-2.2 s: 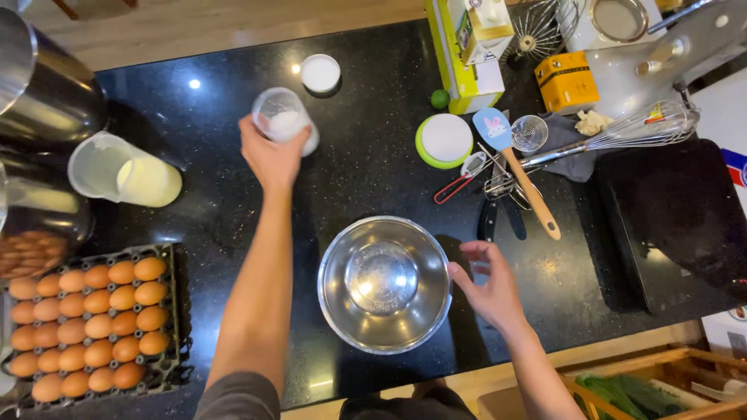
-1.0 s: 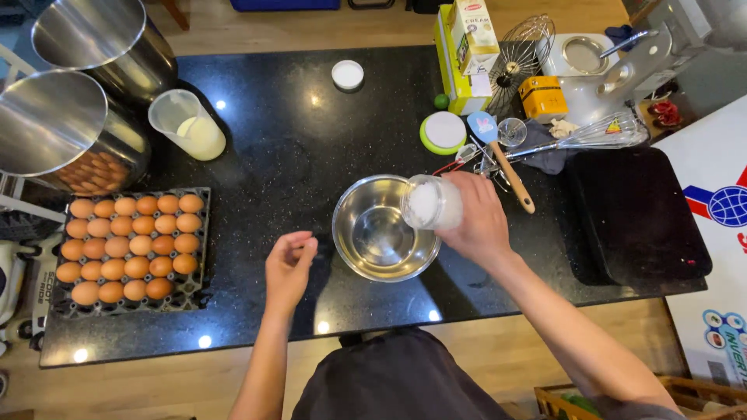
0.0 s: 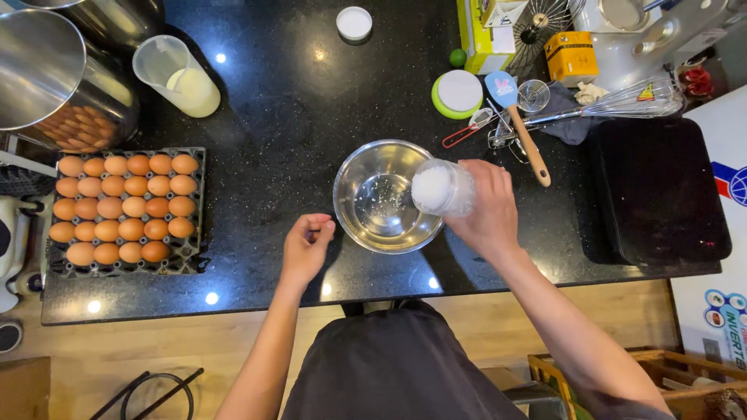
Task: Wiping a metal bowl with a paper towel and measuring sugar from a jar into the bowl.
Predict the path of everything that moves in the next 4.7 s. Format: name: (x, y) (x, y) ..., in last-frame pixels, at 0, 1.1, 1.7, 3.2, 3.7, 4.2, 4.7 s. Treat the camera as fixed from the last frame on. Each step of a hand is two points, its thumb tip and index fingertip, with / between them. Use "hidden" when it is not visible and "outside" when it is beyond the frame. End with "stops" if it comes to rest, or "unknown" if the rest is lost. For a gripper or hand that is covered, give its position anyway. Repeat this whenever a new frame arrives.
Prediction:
clear sugar jar: (444, 189) (456, 197) (458, 198) (436, 205) (436, 203) (465, 198) (452, 202)
stainless steel mixing bowl: (389, 196) (385, 192) (378, 189) (369, 187) (369, 185) (359, 183) (353, 169)
left hand: (331, 222)/(329, 218) (346, 222)/(336, 220) (339, 223)/(329, 224) (332, 217)/(324, 217) (332, 217)/(324, 217) (328, 218)/(322, 220) (358, 239)/(371, 246)
right hand: (443, 209)/(462, 164) (447, 219)/(476, 175) (445, 220)/(477, 179) (436, 227)/(456, 183) (435, 226)/(458, 183) (435, 220)/(475, 183) (426, 225)/(460, 186)

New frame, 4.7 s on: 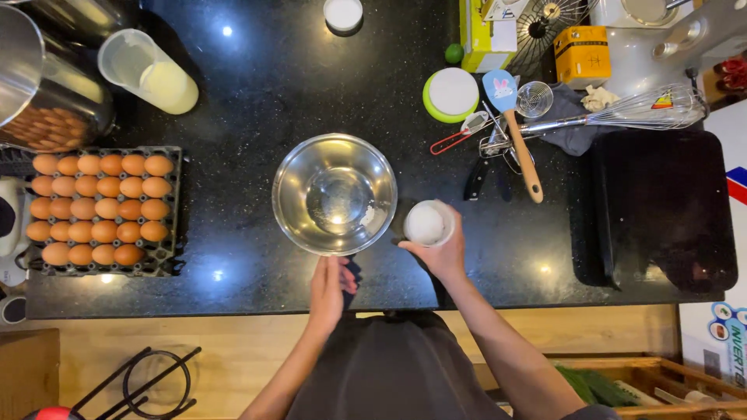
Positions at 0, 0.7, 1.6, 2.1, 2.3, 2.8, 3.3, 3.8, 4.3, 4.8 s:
clear sugar jar: (427, 224) (432, 221) (429, 211) (418, 215) (418, 215) (467, 218) (652, 331) outside outside outside
metal jar lid with white inside: (342, 13) (342, 13) (342, 13) (337, 15) (341, 32) (492, 199) (694, 331) outside outside outside
left hand: (327, 256)/(343, 261) (426, 244)/(390, 199) (436, 233)/(414, 192) (429, 231)/(398, 197) (430, 232)/(398, 197) (478, 241)/(448, 201) (657, 362)/(663, 302) outside outside outside
right hand: (400, 244)/(438, 206) (463, 119)/(464, 93) (392, 78)/(398, 52) (330, 37)/outside (343, 54)/(346, 3) (510, 219)/(484, 177) (723, 396)/(742, 349) outside outside outside

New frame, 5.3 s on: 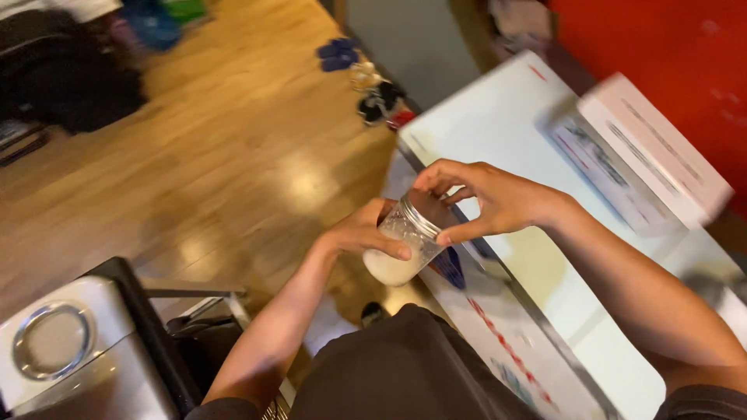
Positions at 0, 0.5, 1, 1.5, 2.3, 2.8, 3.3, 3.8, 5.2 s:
clear sugar jar: (403, 243) (238, 119) outside outside outside hidden hidden hidden hidden
metal jar lid with white inside: (427, 212) (189, 21) outside outside outside hidden hidden hidden hidden
left hand: (402, 255)/(416, 223) (202, 92)/(248, 82) outside outside outside unknown
right hand: (441, 243)/(415, 188) (240, 57)/(182, 36) outside outside outside unknown

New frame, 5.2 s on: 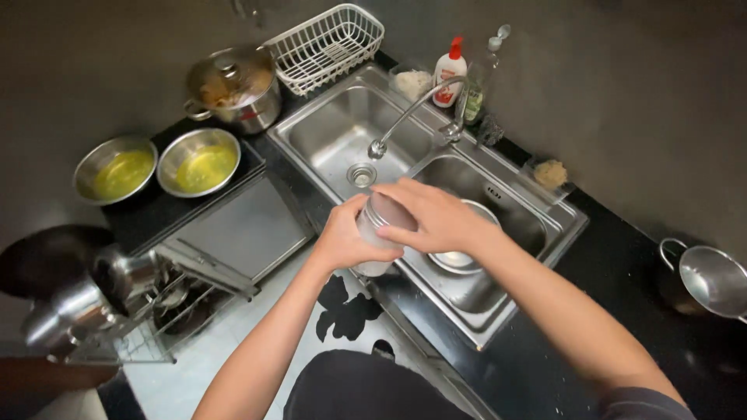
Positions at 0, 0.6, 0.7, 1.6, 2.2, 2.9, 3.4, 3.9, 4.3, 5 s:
clear sugar jar: (379, 239) (339, 184) (343, 171) (152, 56) (52, 3) outside outside outside hidden hidden
metal jar lid with white inside: (391, 212) (343, 144) (327, 135) (193, 63) outside outside outside outside hidden hidden
left hand: (396, 254)/(389, 212) (342, 179)/(351, 166) (344, 173)/(349, 154) (167, 78)/(136, 27) (94, 27)/outside outside outside outside (293, 145)/(294, 131) (509, 381)/(529, 367)
right hand: (385, 235)/(376, 188) (331, 146)/(347, 143) (331, 133)/(357, 139) (184, 36)/(222, 75) outside outside outside (71, 69)/(66, 53) (318, 153)/(326, 150) outside

